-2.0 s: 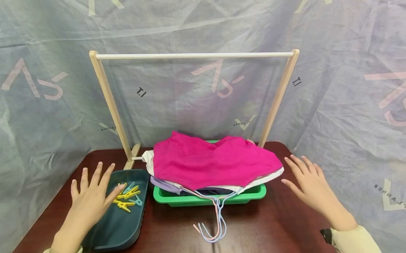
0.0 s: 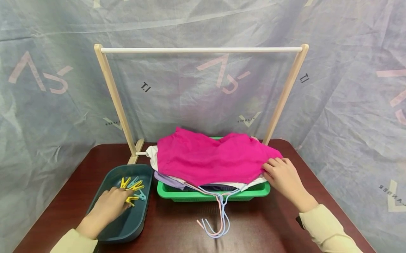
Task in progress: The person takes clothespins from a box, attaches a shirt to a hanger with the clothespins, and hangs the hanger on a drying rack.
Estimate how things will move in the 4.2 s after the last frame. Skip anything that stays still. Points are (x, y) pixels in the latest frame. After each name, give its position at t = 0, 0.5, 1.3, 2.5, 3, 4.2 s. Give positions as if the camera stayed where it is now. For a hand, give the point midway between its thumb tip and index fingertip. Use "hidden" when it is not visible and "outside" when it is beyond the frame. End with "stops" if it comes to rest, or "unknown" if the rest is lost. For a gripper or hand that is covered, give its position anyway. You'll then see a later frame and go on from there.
magenta shirt: (214, 160) (215, 160) (215, 157) (214, 154) (214, 149) (214, 144)
light blue hanger: (224, 200) (225, 200) (224, 196) (225, 188) (223, 169) (227, 124)
yellow clothespin: (131, 200) (132, 200) (133, 201) (134, 201) (134, 201) (129, 170)
left hand: (132, 203) (131, 204) (133, 202) (137, 201) (135, 200) (130, 173)
right hand: (265, 171) (265, 168) (268, 163) (270, 158) (271, 155) (269, 147)

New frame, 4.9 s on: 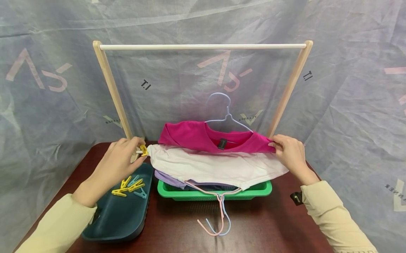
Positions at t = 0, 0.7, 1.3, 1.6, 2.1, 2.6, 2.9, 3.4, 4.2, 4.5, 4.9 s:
light blue hanger: (228, 114) (228, 114) (227, 117) (228, 117) (227, 120) (227, 120) (226, 120) (223, 118) (220, 120) stops
yellow clothespin: (144, 150) (163, 129) (180, 121) (184, 122) (190, 125) (187, 127) (190, 128) (189, 130) stops
left hand: (144, 153) (163, 132) (178, 122) (182, 121) (187, 123) (186, 126) (188, 126) (188, 128) (185, 132) stops

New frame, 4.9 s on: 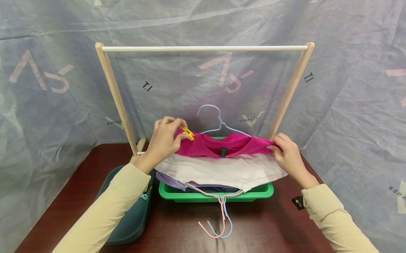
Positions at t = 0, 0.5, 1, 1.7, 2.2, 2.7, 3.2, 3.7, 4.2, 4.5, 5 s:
left hand: (187, 133) (187, 132) (186, 134) (185, 135) (174, 140) (151, 150) (141, 174) (145, 186) (146, 190) (144, 191) (139, 191)
right hand: (271, 145) (272, 144) (274, 145) (282, 146) stops

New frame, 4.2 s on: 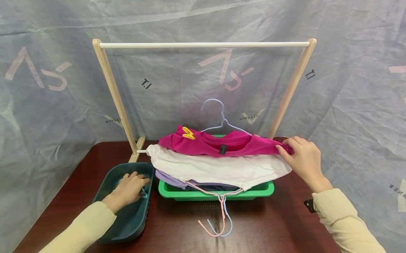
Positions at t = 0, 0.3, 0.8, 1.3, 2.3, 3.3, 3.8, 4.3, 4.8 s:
light blue clothespin: (144, 193) (144, 193) (143, 193) (143, 190) (133, 169) (145, 143) (160, 134) (182, 132) hidden
left hand: (146, 190) (144, 190) (139, 191) (139, 190) (132, 169) (144, 142) (160, 134) (185, 133) unknown

